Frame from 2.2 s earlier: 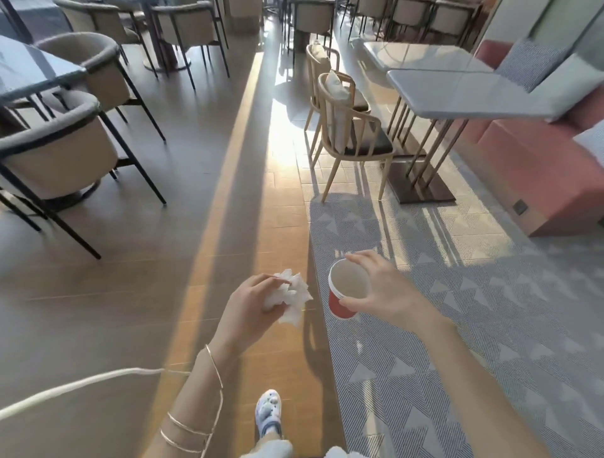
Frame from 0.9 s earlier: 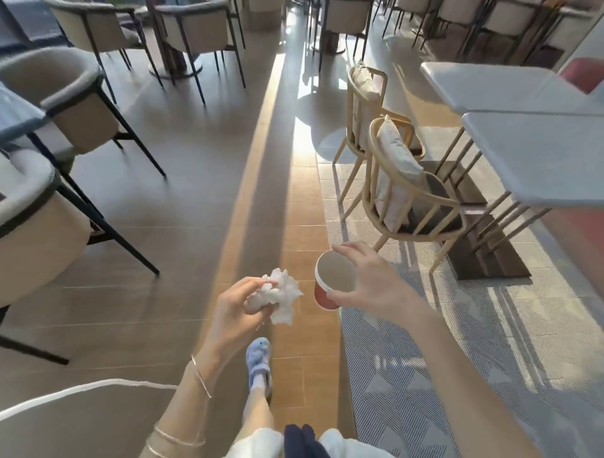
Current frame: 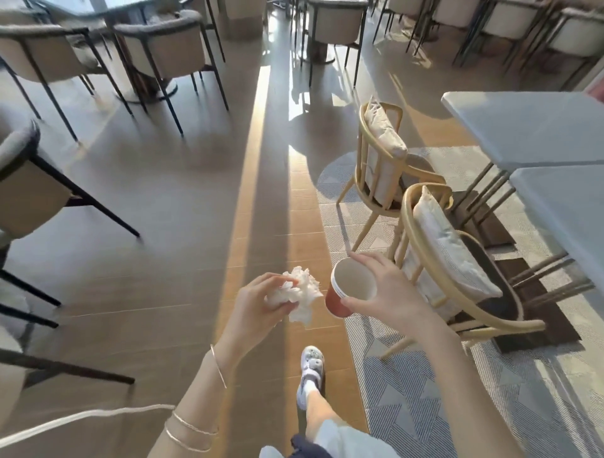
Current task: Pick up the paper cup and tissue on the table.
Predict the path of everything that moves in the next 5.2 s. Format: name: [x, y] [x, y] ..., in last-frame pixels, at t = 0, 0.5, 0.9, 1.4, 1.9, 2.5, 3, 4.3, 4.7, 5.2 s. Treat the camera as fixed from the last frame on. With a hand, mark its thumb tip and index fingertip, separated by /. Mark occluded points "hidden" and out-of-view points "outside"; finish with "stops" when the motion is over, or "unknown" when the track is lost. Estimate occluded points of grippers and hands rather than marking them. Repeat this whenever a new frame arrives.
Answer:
red and white paper cup: [349, 286] [354, 162] [332, 112] [317, 77] [333, 44] [354, 23] [373, 7] outside outside outside
crumpled white tissue: [298, 294] [319, 169] [305, 117] [296, 81] [314, 41] [337, 23] [358, 11] outside outside outside
left hand: [297, 303]/[297, 285] [319, 175]/[319, 161] [304, 123]/[305, 112] [295, 86]/[297, 76] [314, 44]/[314, 38] [336, 26]/[338, 19] [356, 14]/[359, 9] outside outside outside
right hand: [338, 299]/[346, 249] [344, 168]/[352, 140] [324, 115]/[334, 95] [309, 78]/[320, 64] [327, 45]/[336, 34] [348, 22]/[360, 15] [367, 7]/[381, 2] outside outside outside

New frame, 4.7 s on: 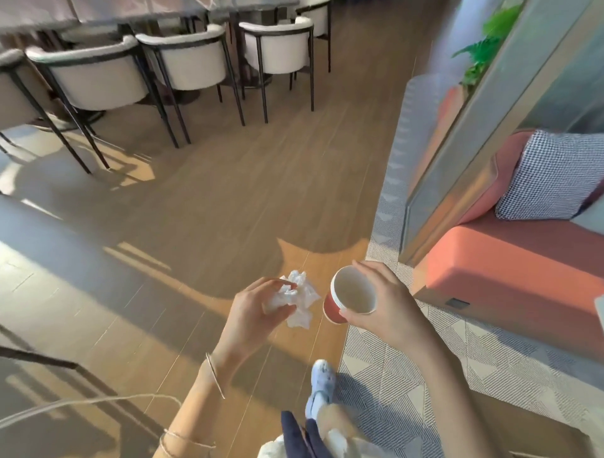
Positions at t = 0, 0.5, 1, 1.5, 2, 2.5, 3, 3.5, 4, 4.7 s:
red and white paper cup: [350, 294] [349, 139] [342, 86] [334, 45] [352, 11] [352, 2] outside outside outside outside
crumpled white tissue: [296, 297] [313, 151] [312, 99] [310, 51] [332, 20] [335, 9] outside outside outside outside
left hand: [293, 307]/[296, 290] [310, 158]/[312, 145] [311, 104]/[312, 95] [308, 55]/[309, 47] [330, 23]/[332, 17] [334, 11]/[335, 6] outside outside outside outside
right hand: [338, 310]/[350, 258] [340, 146]/[348, 119] [335, 91]/[343, 72] [329, 48]/[336, 35] [347, 13]/[353, 2] [348, 3]/outside outside outside outside outside

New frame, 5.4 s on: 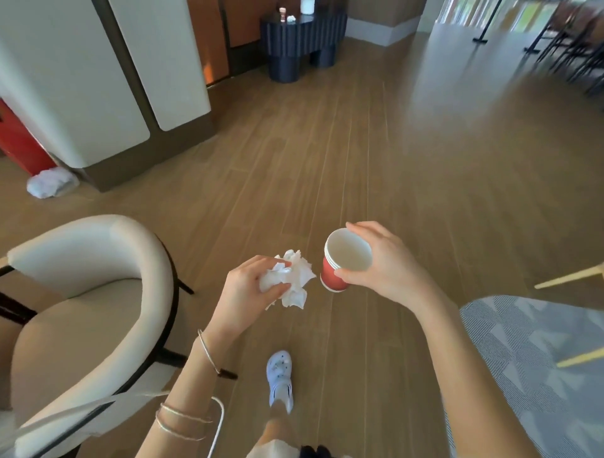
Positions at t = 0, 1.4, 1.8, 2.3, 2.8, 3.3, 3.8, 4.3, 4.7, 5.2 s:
red and white paper cup: [344, 259] [328, 58] [316, 34] [308, 28] [307, 5] outside outside outside outside outside
crumpled white tissue: [291, 277] [304, 69] [296, 42] [290, 36] [292, 10] [285, 2] [283, 2] outside outside outside
left hand: [286, 287]/[289, 270] [303, 73]/[303, 66] [294, 46]/[295, 39] [289, 39]/[289, 34] [291, 13]/[292, 8] [284, 4]/[284, 0] [282, 4]/outside outside outside outside
right hand: [333, 269]/[344, 219] [324, 57]/[327, 45] [312, 33]/[316, 22] [304, 27]/[307, 19] [304, 4]/outside outside outside outside outside outside

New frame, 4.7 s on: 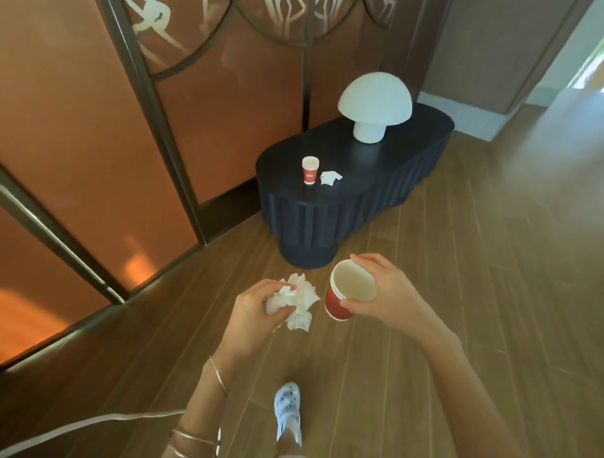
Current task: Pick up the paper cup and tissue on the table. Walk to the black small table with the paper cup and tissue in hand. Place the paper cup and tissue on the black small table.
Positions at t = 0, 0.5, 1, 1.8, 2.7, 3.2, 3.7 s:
red and white paper cup: [350, 288] [325, 180] [316, 136] [308, 158] stops
crumpled white tissue: [295, 300] [289, 189] [291, 146] [291, 162] [312, 154] [333, 167] [333, 169]
left hand: [294, 307]/[295, 289] [288, 194]/[287, 182] [291, 146]/[288, 141] [290, 162]/[289, 159] [311, 154]/[313, 150] [333, 168]/[332, 164] [331, 175]/[326, 166]
right hand: [338, 302]/[347, 251] [315, 183]/[326, 157] [311, 137]/[316, 122] [304, 161]/[310, 149] [333, 153]/[337, 144] [352, 162]/[354, 154] [354, 159]/[352, 150]

